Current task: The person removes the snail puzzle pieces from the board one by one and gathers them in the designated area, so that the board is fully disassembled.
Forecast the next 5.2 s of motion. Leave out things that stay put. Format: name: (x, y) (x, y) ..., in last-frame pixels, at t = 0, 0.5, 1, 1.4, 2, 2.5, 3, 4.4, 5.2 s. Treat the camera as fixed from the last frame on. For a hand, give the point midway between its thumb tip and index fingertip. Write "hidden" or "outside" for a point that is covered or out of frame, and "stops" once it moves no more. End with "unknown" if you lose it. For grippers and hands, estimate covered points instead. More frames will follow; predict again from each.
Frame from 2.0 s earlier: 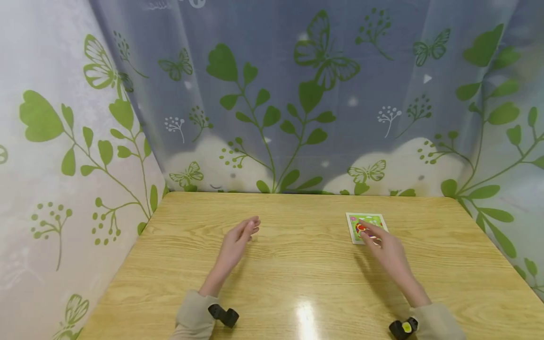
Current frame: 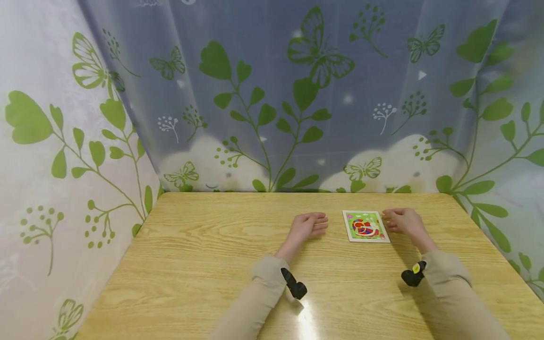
wooden snail puzzle board: (366, 227) (366, 227) (363, 227) (358, 229) (352, 230) (346, 232) (339, 235) (326, 243) (317, 247)
green corner puzzle piece: (372, 217) (372, 217) (369, 218) (364, 219) (360, 221) (354, 224) (348, 225) (336, 233) (325, 236)
green puzzle piece with red tab: (362, 217) (362, 217) (359, 218) (354, 220) (350, 221) (344, 223) (337, 225) (325, 232) (315, 236)
left hand: (319, 212) (330, 217) (332, 219) (331, 219) (326, 220) (319, 221) (313, 223) (300, 231) (290, 236)
right hand: (379, 209) (376, 211) (373, 212) (367, 214) (363, 216) (358, 219) (352, 221) (341, 227) (332, 231)

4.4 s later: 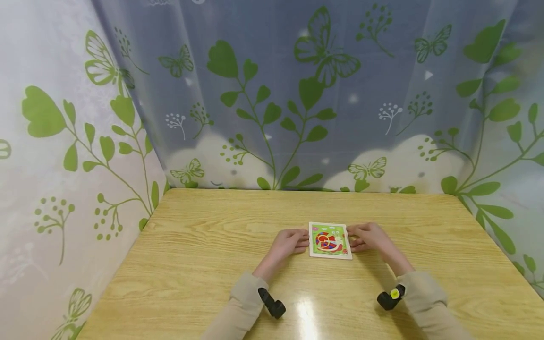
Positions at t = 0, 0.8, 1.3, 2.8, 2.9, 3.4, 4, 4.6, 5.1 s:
wooden snail puzzle board: (330, 241) (321, 245) (315, 248) (311, 257) stops
green corner puzzle piece: (339, 231) (329, 234) (324, 238) (320, 247) stops
green puzzle piece with red tab: (328, 230) (319, 234) (313, 237) (309, 246) stops
left hand: (304, 229) (294, 234) (288, 237) (284, 246) (284, 247) (282, 243) (301, 241) (312, 260) (312, 263)
right hand: (345, 226) (335, 230) (331, 231) (327, 241) (328, 242) (328, 241) (329, 230) (325, 233) (323, 234)

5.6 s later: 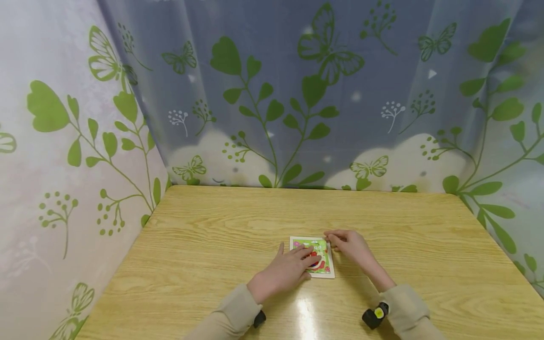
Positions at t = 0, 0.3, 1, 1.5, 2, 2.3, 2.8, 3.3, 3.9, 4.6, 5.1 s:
green corner puzzle piece: (321, 246) (321, 244) (321, 243) (320, 243) (329, 239) (341, 238) (367, 236) (391, 237) (406, 239) stops
right hand: (325, 232) (323, 232) (320, 235) (320, 236) (329, 231) (340, 230) (365, 228) (388, 230) (400, 233) (403, 232) (399, 222)

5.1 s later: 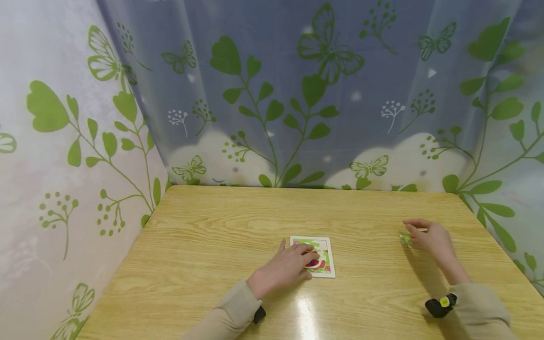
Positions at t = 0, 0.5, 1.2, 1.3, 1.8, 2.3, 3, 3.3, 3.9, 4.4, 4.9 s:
right hand: (399, 221) (381, 213) (355, 215) (351, 217) (335, 224) (321, 231) (316, 234) stops

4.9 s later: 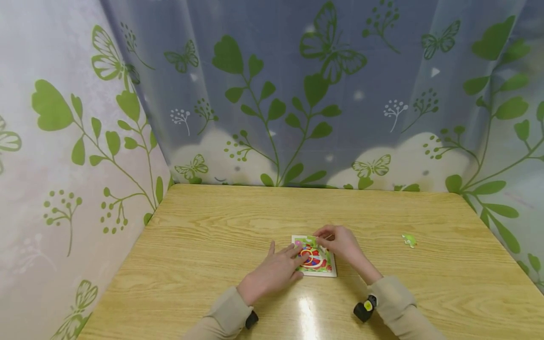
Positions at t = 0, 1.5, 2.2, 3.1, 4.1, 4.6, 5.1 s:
green puzzle piece with red tab: (312, 242) (320, 237) (336, 235) (361, 233) (390, 233) (393, 236) (391, 238)
right hand: (314, 235) (322, 228) (336, 227) (360, 225) (388, 225) (391, 229) (390, 233)

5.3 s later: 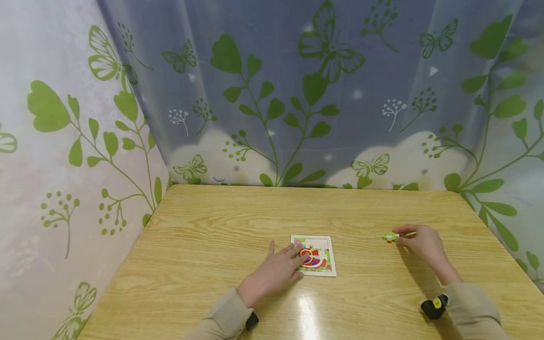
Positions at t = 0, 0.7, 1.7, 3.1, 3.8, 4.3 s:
right hand: (389, 232) (386, 231) (371, 217) (330, 219) (312, 229) (305, 233)

